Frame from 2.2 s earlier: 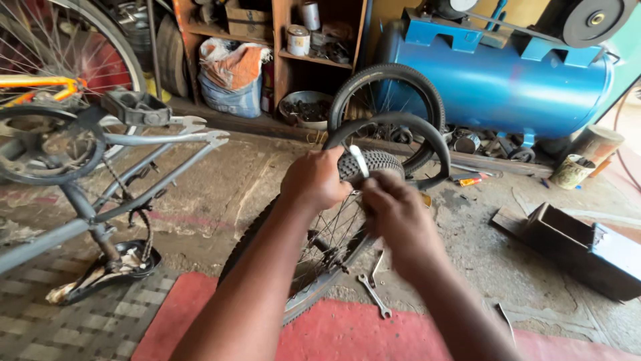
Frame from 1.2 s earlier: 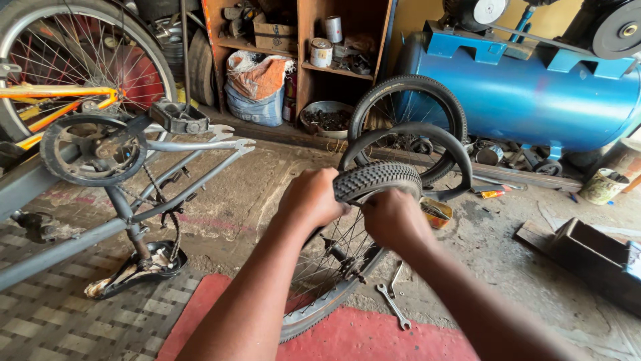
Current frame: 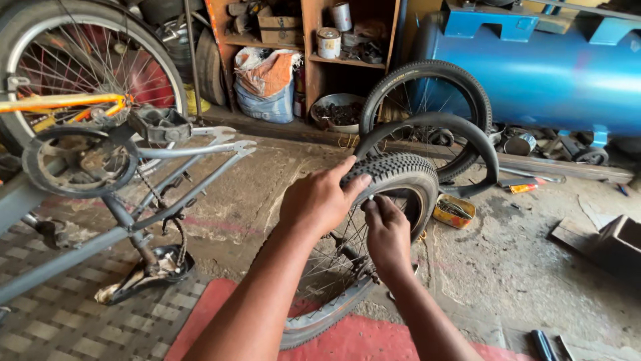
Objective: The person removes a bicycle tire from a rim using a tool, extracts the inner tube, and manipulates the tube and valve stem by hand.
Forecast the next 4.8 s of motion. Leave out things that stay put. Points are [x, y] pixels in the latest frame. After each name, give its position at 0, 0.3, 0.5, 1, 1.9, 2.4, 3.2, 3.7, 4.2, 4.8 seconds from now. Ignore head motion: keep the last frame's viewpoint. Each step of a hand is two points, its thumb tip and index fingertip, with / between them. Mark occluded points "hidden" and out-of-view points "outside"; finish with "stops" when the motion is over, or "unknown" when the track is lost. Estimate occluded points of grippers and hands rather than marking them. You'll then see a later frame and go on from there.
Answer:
spoked bicycle wheel with knobby black tire: [343, 251] [353, 244] [359, 253] [343, 252] [324, 269] [335, 265] [349, 258] [338, 267] [339, 269] [352, 259]
flat metal tire lever: [372, 200] [359, 220] [350, 235] hidden hidden [364, 206] [425, 208] [391, 208] [375, 213] [359, 218]
left hand: [372, 174]/[354, 154] [395, 171]/[373, 152] [397, 175]/[368, 135] [316, 230]/[311, 184] [338, 214]/[326, 201] [327, 230]/[317, 175] [353, 218]/[368, 175] [353, 222]/[343, 195] [346, 215]/[341, 215] [347, 227]/[334, 172]
right hand: [371, 201]/[370, 194] [358, 225]/[344, 234] [347, 237]/[340, 240] [397, 203]/[389, 191] [363, 210]/[361, 213] [363, 210]/[354, 215] [427, 218]/[428, 226] [403, 213]/[407, 215] [392, 209]/[396, 214] [356, 228]/[349, 224]

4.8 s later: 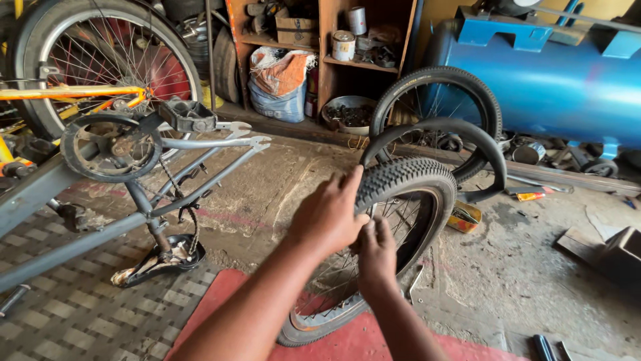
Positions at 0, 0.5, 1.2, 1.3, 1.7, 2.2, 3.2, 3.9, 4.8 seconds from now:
spoked bicycle wheel with knobby black tire: [366, 251] [381, 240] [363, 250] [363, 248] [359, 248] [359, 250] [391, 239] [540, 283] outside
flat metal tire lever: [374, 213] [424, 187] [405, 196] [396, 195] [378, 194] [371, 209] [476, 192] outside outside
left hand: [363, 219]/[353, 166] [366, 202]/[349, 184] [362, 199]/[353, 183] [362, 200]/[354, 189] [363, 198]/[357, 185] [354, 217]/[355, 165] [409, 189]/[427, 164] [542, 235]/[572, 194] outside
right hand: [370, 221]/[363, 218] [429, 191]/[422, 194] [415, 205]/[413, 199] [410, 197]/[409, 197] [394, 196]/[398, 203] [370, 216]/[360, 215] [481, 207]/[476, 216] outside outside

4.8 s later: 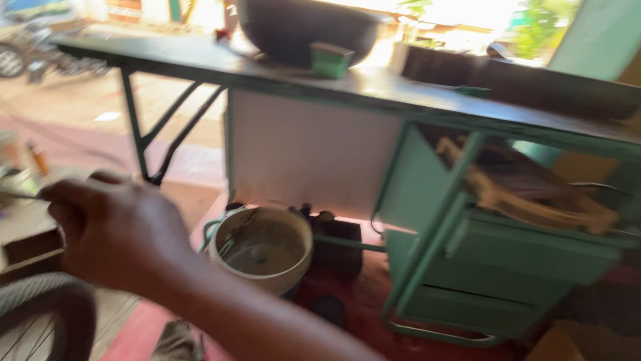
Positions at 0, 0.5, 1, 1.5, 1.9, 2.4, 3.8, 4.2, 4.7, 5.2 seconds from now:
spoked bicycle wheel with knobby black tire: [15, 346] outside outside outside outside outside outside outside outside outside
flat metal tire lever: [25, 196] outside outside outside outside hidden outside outside outside outside
left hand: [211, 291]/[206, 241] [267, 267]/[265, 217] [100, 354]/[72, 286] outside unknown
right hand: [51, 209]/[49, 198] outside outside outside outside outside outside outside outside outside

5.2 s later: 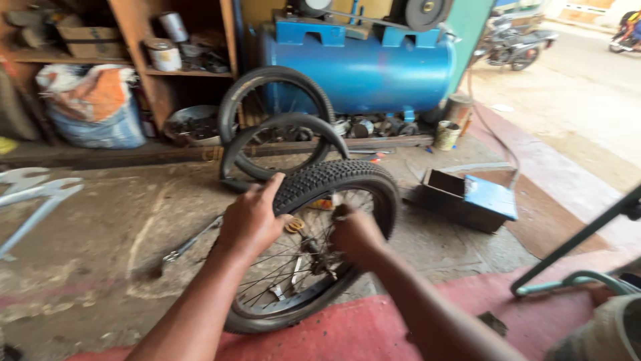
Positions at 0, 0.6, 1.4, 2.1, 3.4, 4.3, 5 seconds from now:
spoked bicycle wheel with knobby black tire: [309, 247] [299, 255] [299, 252] [299, 255] [280, 257] [294, 258] [292, 255]
flat metal tire lever: [337, 203] [331, 190] [304, 209] [310, 212] [339, 207] [327, 206] [312, 219]
left hand: [291, 218]/[280, 172] [293, 220]/[280, 168] [286, 220]/[277, 169] [278, 235]/[280, 172] [279, 211]/[248, 179] [291, 215]/[286, 201] [293, 220]/[287, 186]
right hand: [330, 221]/[329, 214] [349, 201]/[342, 193] [322, 217]/[311, 206] [312, 227]/[311, 222] [353, 222]/[350, 219] [345, 200]/[328, 199] [296, 239]/[290, 242]

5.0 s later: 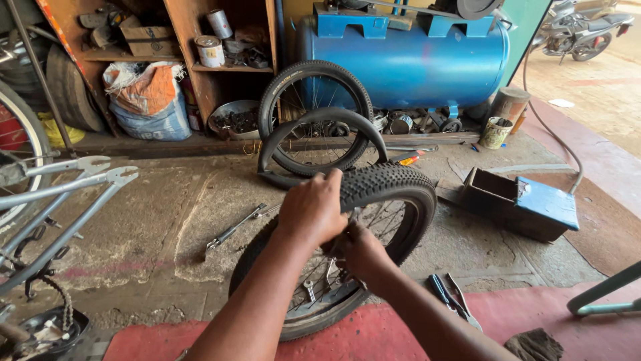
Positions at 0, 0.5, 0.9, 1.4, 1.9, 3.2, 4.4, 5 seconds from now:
spoked bicycle wheel with knobby black tire: [334, 253] [350, 245] [350, 245] [346, 245] [364, 251] [342, 239] [349, 239] [353, 242]
flat metal tire lever: [355, 216] [370, 203] [391, 201] hidden hidden hidden hidden hidden
left hand: [337, 217]/[330, 182] [332, 214]/[312, 174] [327, 211]/[309, 177] [333, 211]/[319, 187] [356, 217]/[349, 191] [307, 209]/[290, 182] [300, 232]/[291, 196] [328, 229]/[314, 187]
right hand: [338, 236]/[332, 239] [358, 205]/[348, 218] [408, 223]/[404, 216] [384, 232]/[364, 222] [401, 213]/[391, 216] [312, 227]/[303, 222] [292, 234]/[284, 241] [306, 228]/[298, 229]

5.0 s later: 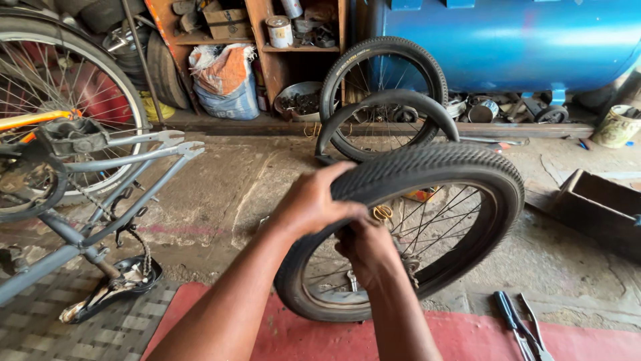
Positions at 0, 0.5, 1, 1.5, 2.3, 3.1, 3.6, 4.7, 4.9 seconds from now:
spoked bicycle wheel with knobby black tire: [397, 233] [380, 251] [362, 243] [358, 249] [370, 246] [364, 242] [392, 242] stops
left hand: [368, 214]/[359, 169] [379, 171]/[360, 144] [352, 219]/[328, 193] [359, 227]/[319, 205] [331, 192]/[317, 160] [340, 184]/[330, 160] [339, 197]/[343, 165] [360, 195]/[355, 169] [356, 196]/[353, 168]
right hand: [350, 212]/[341, 212] [332, 218]/[340, 211] [329, 213]/[332, 198] [327, 218]/[327, 204] [333, 203]/[342, 192] [348, 201]/[342, 195] [357, 196]/[350, 193] [354, 201]/[356, 186] [359, 202]/[351, 195]

